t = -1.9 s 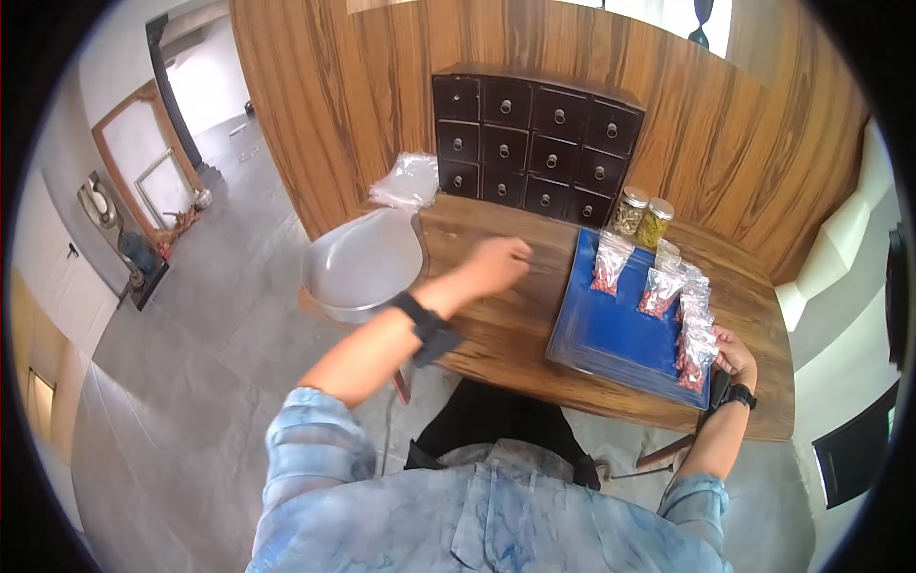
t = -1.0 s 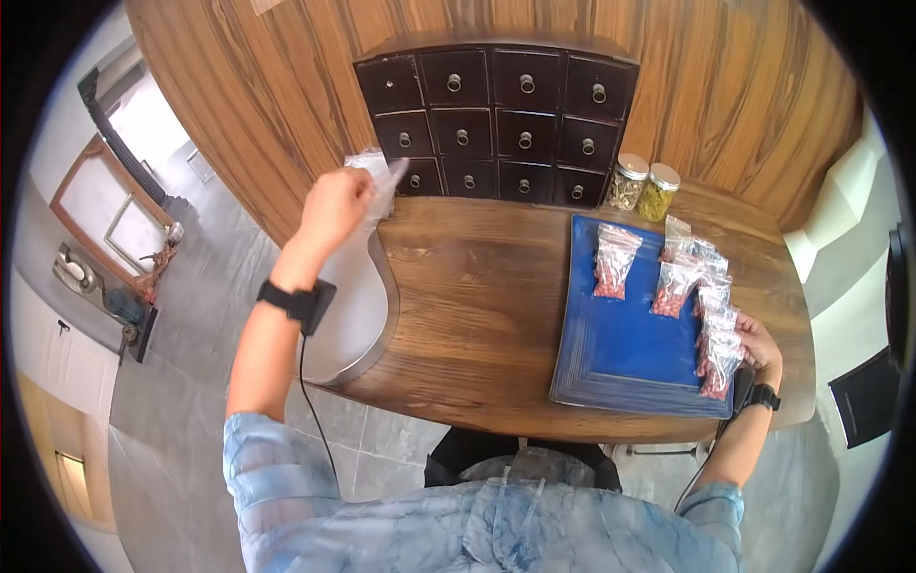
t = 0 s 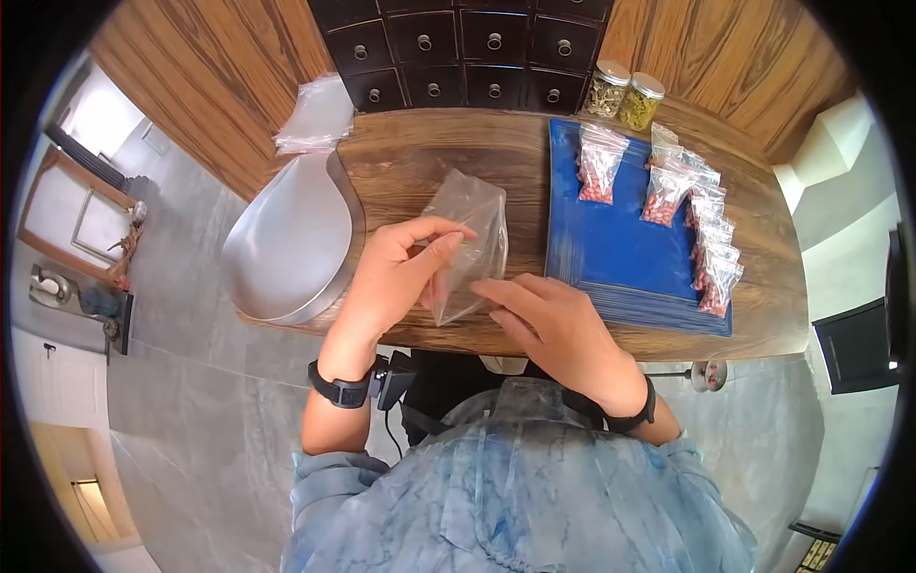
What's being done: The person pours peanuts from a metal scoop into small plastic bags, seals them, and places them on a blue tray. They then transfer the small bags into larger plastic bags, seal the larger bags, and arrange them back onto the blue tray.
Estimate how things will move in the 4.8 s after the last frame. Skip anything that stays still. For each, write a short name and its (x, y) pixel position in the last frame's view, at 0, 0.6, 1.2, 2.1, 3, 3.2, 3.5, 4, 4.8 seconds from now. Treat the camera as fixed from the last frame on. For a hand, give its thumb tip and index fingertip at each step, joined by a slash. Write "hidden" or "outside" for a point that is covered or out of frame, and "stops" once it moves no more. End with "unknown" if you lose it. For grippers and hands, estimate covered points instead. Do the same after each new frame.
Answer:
large clear zip bag: (465, 246) (493, 247) (473, 277) (518, 281) (534, 326) (540, 337) (549, 353) (541, 315) (549, 285)
large clear zip bag: hidden hidden hidden (323, 108) (313, 110) (320, 110) (439, 137) (450, 176) (450, 176)
left hand: (456, 241)/(469, 238) (462, 217)/(472, 216) (435, 213)/(455, 201) (297, 139)/(303, 134) (283, 112)/(289, 108) (297, 103)/(303, 101) (409, 149)/(414, 139) (288, 160)/(295, 132) (292, 108)/(296, 101)
right hand: (510, 314)/(491, 291) (549, 258)/(547, 255) (559, 273)/(569, 267) (601, 293)/(607, 291) (612, 322)/(618, 320) (616, 329)/(621, 325) (624, 337)/(630, 335) (622, 323)/(628, 322) (630, 303)/(637, 301)

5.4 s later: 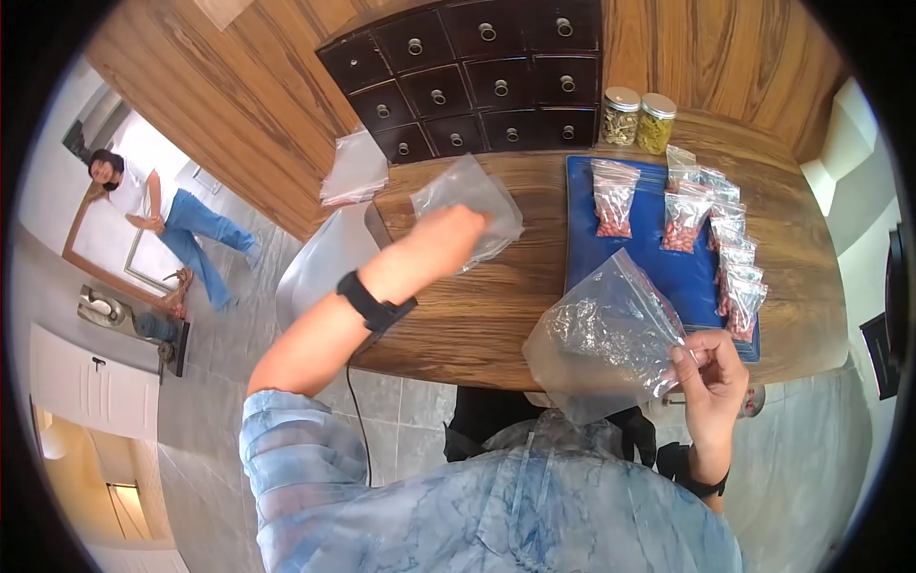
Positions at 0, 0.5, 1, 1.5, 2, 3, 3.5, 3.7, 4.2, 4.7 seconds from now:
large clear zip bag: (604, 338) (624, 314) (553, 253) (494, 287) (486, 307) (467, 309) (465, 303) (456, 312) (457, 316) (442, 331)
bunch of small peanut bags: (614, 199) (614, 199) (614, 199) (614, 199) (614, 199) (562, 303) (559, 317) (557, 313) (531, 279) (511, 300)
left hand: (464, 235)/(474, 226) (508, 265)/(497, 225) (481, 242)/(472, 225) (545, 321)/(534, 317) (525, 329)/(519, 328) (518, 317)/(513, 316) (512, 313)/(512, 306) (515, 320)/(513, 310) (534, 310)/(517, 295) (511, 301)/(489, 273)
right hand: (678, 352)/(685, 348) (698, 334)/(708, 326) (629, 306)/(635, 310) (542, 372)/(545, 353) (632, 200)/(628, 151) (569, 283)/(554, 277) (565, 308)/(559, 303) (563, 296)/(565, 291) (546, 283)/(555, 276) (531, 302)/(527, 289)

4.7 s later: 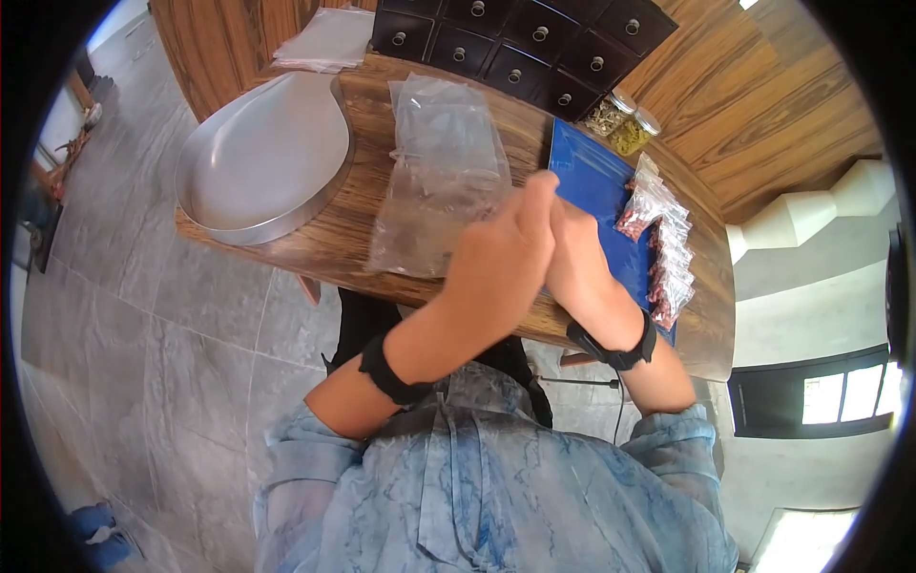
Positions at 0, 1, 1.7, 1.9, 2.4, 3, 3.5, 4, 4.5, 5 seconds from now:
large clear zip bag: (439, 222) (428, 248) (515, 290) (543, 214) (534, 213) (526, 233) (531, 216) (505, 197) (519, 190) (535, 207)
bunch of small peanut bags: (503, 217) (445, 248) (522, 297) (527, 225) (503, 235) (489, 248) (503, 233) (490, 229) (499, 225) (498, 230)
left hand: (535, 213)/(538, 173) (549, 199)/(558, 162) (581, 178)/(591, 132) (450, 117)/(434, 88) (440, 171)/(504, 167) (442, 156)/(509, 148) (455, 197)/(536, 188) (481, 196)/(495, 176) (458, 180)/(507, 177) (459, 177)/(504, 191)
right hand: (531, 225)/(536, 210) (520, 260)/(509, 241) (548, 238)/(527, 215) (586, 204)/(568, 178) (565, 221)/(570, 208) (555, 238)/(566, 231) (571, 193)/(578, 192) (581, 181)/(578, 171) (584, 163)/(584, 164) (560, 214)/(546, 177)

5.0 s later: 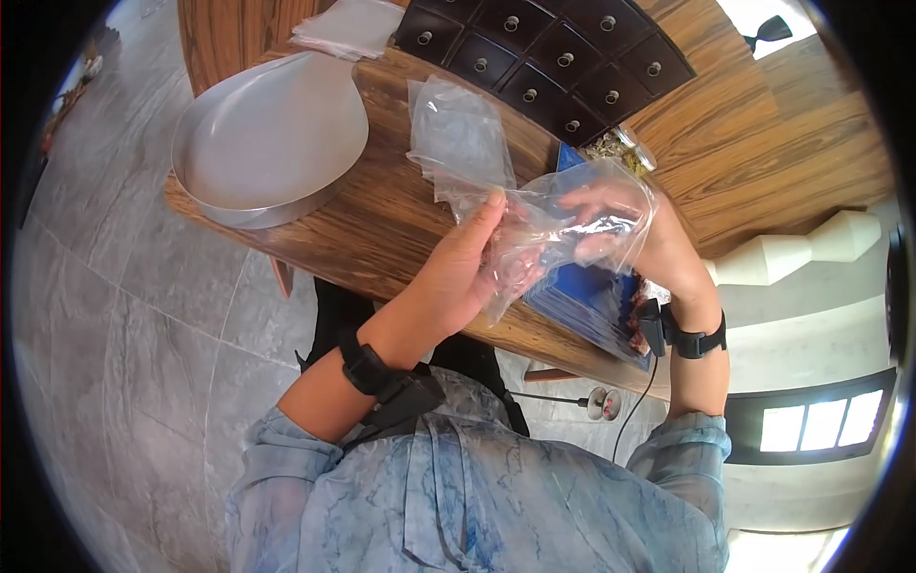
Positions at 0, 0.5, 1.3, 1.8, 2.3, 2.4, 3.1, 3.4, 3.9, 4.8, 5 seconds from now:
large clear zip bag: (558, 232) (570, 233) (565, 245) (568, 260) (547, 241) (544, 242) (533, 247) (533, 254) (518, 245) stops
bunch of small peanut bags: (518, 249) (522, 245) (523, 258) (526, 278) (522, 248) (519, 251) (524, 260) (525, 266) (517, 256) (511, 264) (504, 263)
left hand: (488, 192)/(527, 212) (475, 175)/(534, 191) (501, 195)/(543, 202) (506, 207)/(544, 218) (459, 166)/(513, 182) (465, 178)/(515, 196) (505, 267)/(520, 261) (489, 236)/(510, 239) (503, 260)/(494, 225) (523, 255)/(528, 234) (509, 249)/(518, 234)
right hand: (582, 243)/(572, 206) (589, 222)/(581, 205) (576, 230)/(564, 221) (566, 267)/(559, 247) (579, 232)/(572, 224) (580, 223)/(573, 220) (594, 224)/(593, 219) (586, 236)/(583, 240) (578, 222)/(573, 230) (544, 223)/(536, 241) (541, 206)/(534, 226)

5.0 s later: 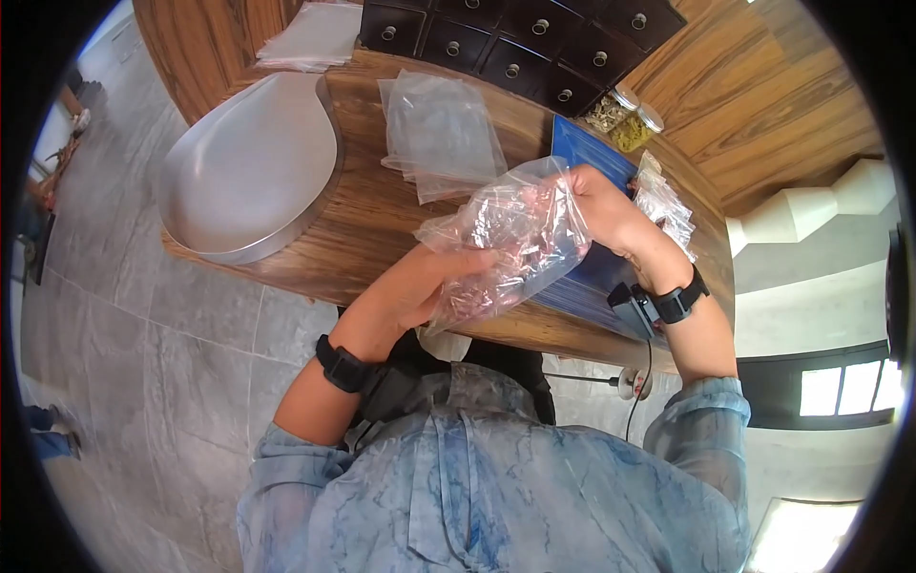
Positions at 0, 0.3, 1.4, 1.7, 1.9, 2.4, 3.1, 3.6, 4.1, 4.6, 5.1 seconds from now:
large clear zip bag: (504, 244) (505, 247) (507, 225) (491, 217) (476, 213) (472, 209) (479, 206) (483, 210) (499, 213) (505, 201) (510, 196)
bunch of small peanut bags: (492, 262) (490, 264) (488, 244) (478, 242) (467, 234) (469, 234) (476, 233) (477, 235) (491, 236) (501, 224) (505, 212)
left hand: (490, 251)/(506, 228) (483, 222)/(512, 230) (446, 188)/(494, 194) (468, 223)/(485, 190) (437, 208)/(442, 180) (487, 120)/(467, 109) (507, 129)/(498, 131) (516, 119)/(500, 147) (500, 132)/(496, 125) (515, 130)/(511, 131) (509, 128)/(501, 130)
right hand: (525, 195)/(524, 215) (526, 218)/(523, 210) (567, 235)/(570, 224) (562, 218)/(568, 210) (531, 194)/(533, 190) (534, 178)/(547, 180) (550, 190)/(556, 191) (556, 175)/(556, 188) (578, 192)/(579, 192) (593, 189)/(596, 178) (585, 180)/(584, 178)

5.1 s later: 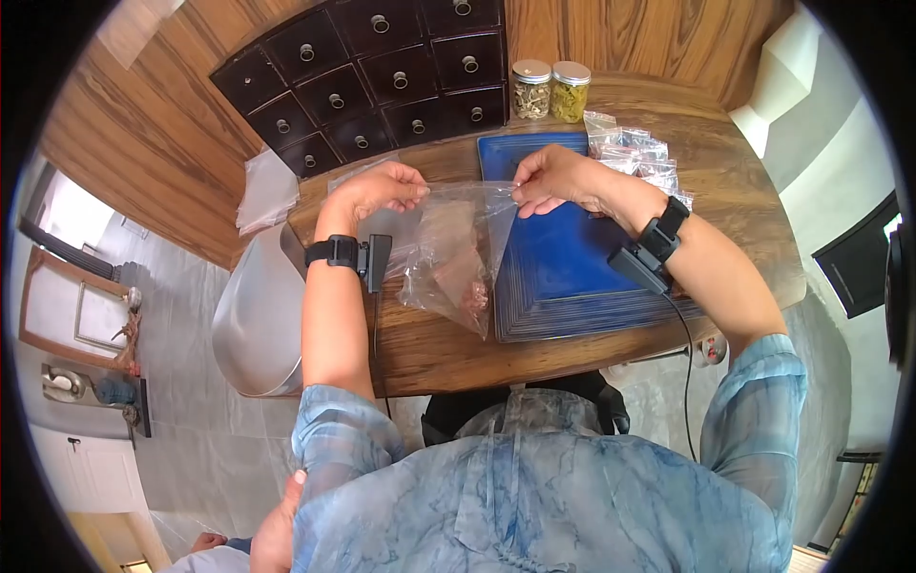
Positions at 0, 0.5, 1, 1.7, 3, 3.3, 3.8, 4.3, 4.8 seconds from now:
large clear zip bag: (458, 252) (447, 224) (443, 218) (444, 214) (444, 214) (444, 217) (447, 214) (444, 216) (439, 216)
bunch of small peanut bags: (461, 268) (454, 235) (450, 229) (450, 225) (452, 224) (448, 223) (449, 222) (448, 223) (442, 226)
left hand: (428, 190)/(425, 196) (409, 170)/(409, 178) (401, 169)/(405, 176) (399, 169)/(402, 175) (396, 170)/(400, 176) (395, 171)/(399, 176) (396, 167)/(401, 167) (403, 172)/(409, 166) (400, 163)/(407, 164)
right hand: (514, 197)/(515, 194) (498, 166)/(499, 164) (487, 158)/(489, 158) (485, 154)/(486, 156) (472, 150)/(475, 154) (456, 168)/(451, 151) (454, 163)/(445, 146) (443, 163)/(443, 160) (434, 173)/(423, 170)

